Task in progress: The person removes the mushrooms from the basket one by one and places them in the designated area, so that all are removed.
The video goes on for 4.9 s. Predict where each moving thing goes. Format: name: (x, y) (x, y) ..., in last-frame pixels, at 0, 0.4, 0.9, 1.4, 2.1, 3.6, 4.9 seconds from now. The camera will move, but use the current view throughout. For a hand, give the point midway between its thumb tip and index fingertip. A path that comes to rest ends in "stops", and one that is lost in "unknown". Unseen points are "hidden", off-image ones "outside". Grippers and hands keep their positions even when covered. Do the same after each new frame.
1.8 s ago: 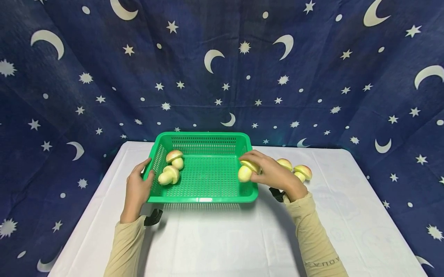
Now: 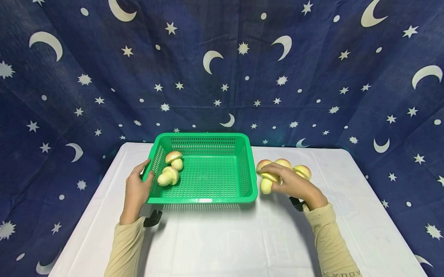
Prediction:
yellow toy mushroom with reddish cap: (268, 182) (268, 187) (266, 192) (265, 193) stops
right hand: (266, 181) (269, 185) (267, 188) stops

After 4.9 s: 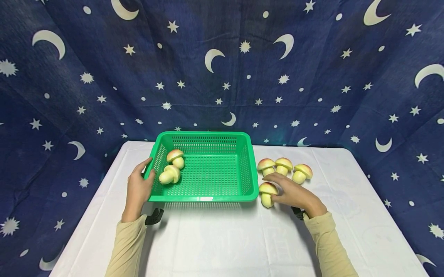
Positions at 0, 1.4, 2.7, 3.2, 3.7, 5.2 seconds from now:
right hand: (270, 190) (259, 170) (234, 167) (226, 165) (218, 164) (194, 168)

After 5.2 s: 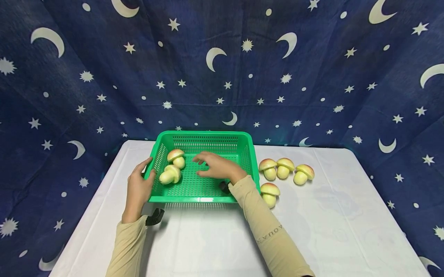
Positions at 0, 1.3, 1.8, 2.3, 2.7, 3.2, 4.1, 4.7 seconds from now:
yellow toy mushroom with reddish cap: (170, 175) (170, 175) (169, 176) (170, 179) (170, 179) (177, 188) (179, 185) (181, 177)
right hand: (195, 168) (175, 170) (173, 173) (170, 175) (170, 175) (168, 178) (173, 188) (174, 176)

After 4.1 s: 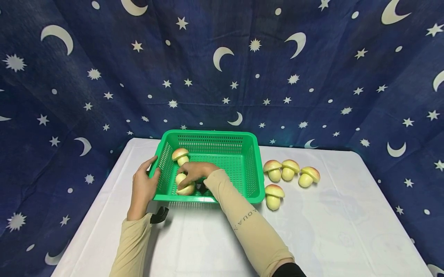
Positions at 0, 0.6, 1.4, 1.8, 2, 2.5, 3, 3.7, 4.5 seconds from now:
yellow toy mushroom with reddish cap: (184, 185) (185, 177) (196, 170) (202, 168) (206, 167) (216, 165) (225, 167) (238, 171) (254, 176)
right hand: (178, 187) (178, 176) (189, 168) (194, 167) (197, 167) (208, 161) (217, 163) (232, 168) (248, 170)

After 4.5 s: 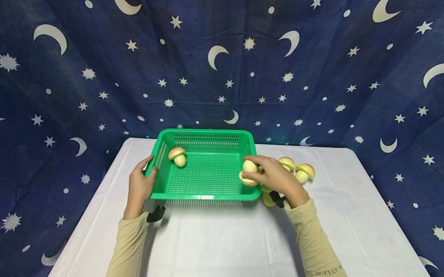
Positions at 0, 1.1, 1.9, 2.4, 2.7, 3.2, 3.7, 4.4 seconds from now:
yellow toy mushroom with reddish cap: (250, 173) (268, 176) (280, 181) (286, 184) (290, 186) (293, 189) (291, 191) (292, 193)
right hand: (244, 168) (262, 172) (276, 177) (282, 181) (287, 180) (292, 184) (290, 187) (290, 191)

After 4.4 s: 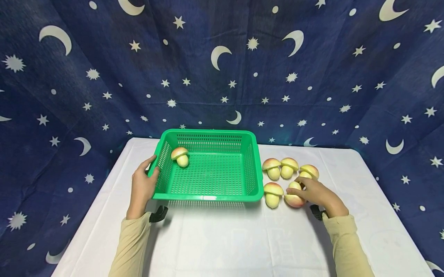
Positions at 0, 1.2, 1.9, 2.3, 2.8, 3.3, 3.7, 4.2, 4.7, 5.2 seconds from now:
right hand: (293, 192) (291, 182) (288, 178) (282, 172) (272, 169) (262, 165) (253, 161) (242, 159) (231, 156) (223, 158)

